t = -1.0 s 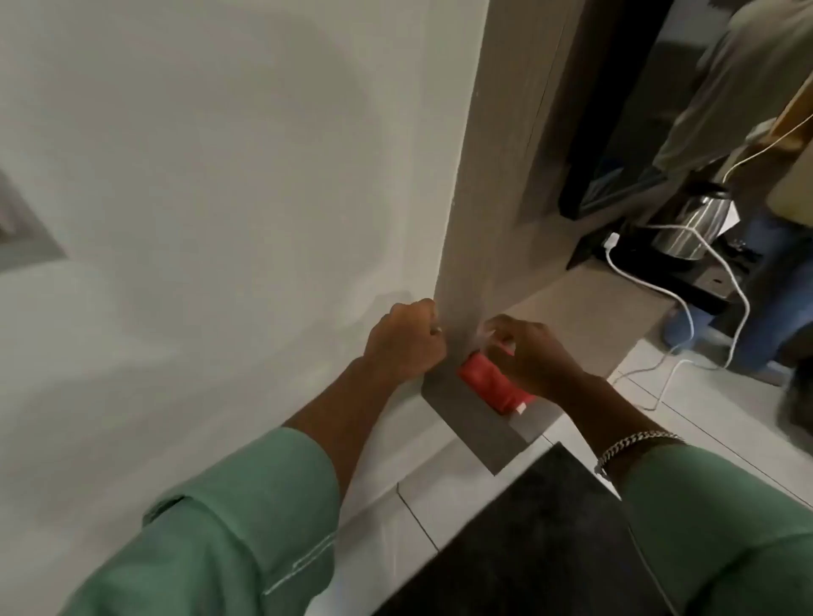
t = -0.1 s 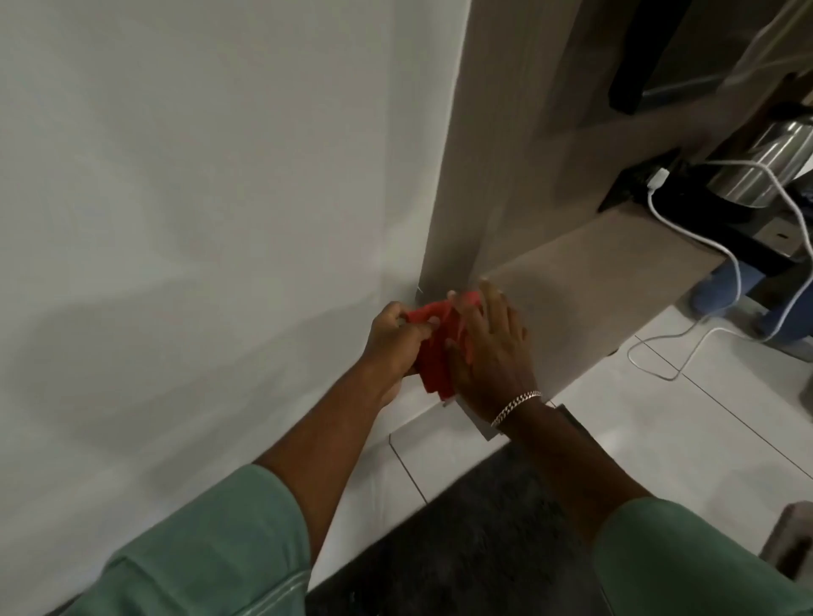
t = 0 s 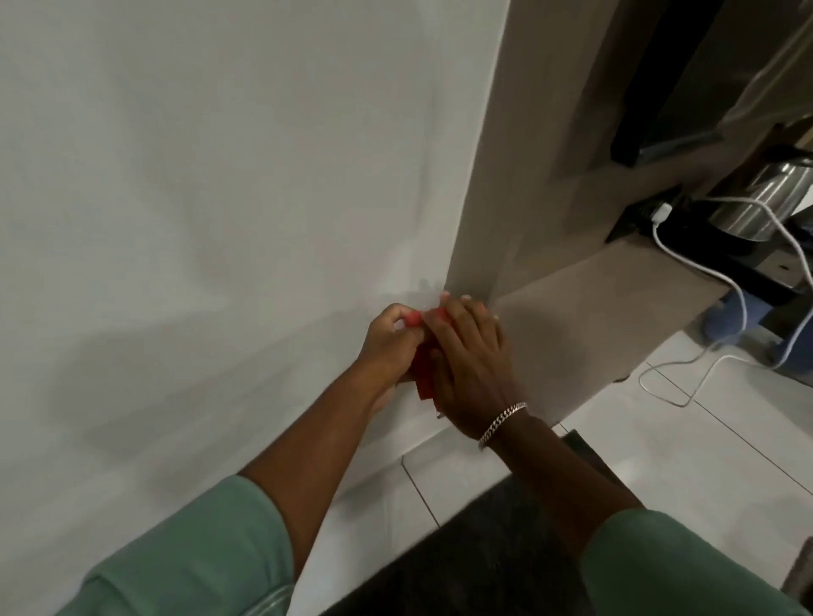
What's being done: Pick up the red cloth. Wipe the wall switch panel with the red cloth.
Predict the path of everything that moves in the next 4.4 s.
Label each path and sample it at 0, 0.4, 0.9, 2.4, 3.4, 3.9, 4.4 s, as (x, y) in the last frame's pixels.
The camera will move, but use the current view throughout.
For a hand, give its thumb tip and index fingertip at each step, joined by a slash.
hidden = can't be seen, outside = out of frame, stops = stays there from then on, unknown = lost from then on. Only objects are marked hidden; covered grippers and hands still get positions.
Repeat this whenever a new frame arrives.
red cloth: (429, 349) (2, 274) hidden hidden hidden hidden hidden
left hand: (431, 322)/(432, 323) (23, 195)/(93, 208) unknown
right hand: (433, 348)/(428, 310) (76, 315)/(56, 189) unknown

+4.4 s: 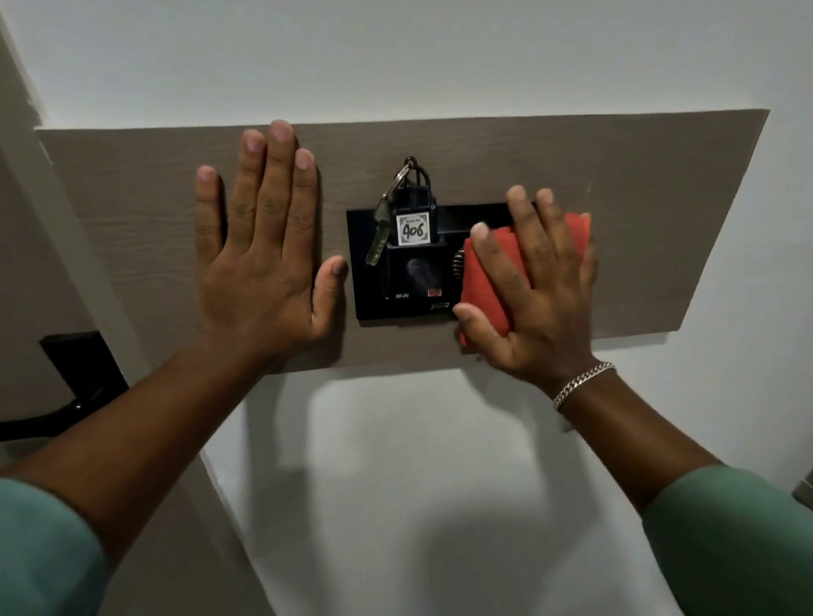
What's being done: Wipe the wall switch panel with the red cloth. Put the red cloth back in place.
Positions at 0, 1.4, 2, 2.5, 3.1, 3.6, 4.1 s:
red cloth: (518, 273) (504, 260) (566, 240) (437, 268) (477, 245) (495, 243) (732, 331)
left hand: (335, 245)/(296, 149) (335, 247)/(297, 147) (332, 247)/(291, 149) (332, 252)/(297, 155) (334, 255)/(298, 156) (465, 251)/(431, 233) (717, 328)/(706, 313)
right hand: (460, 296)/(480, 223) (455, 258)/(480, 187) (562, 216)/(597, 173) (398, 252)/(422, 182) (412, 253)/(471, 135) (466, 265)/(503, 140) (745, 341)/(733, 314)

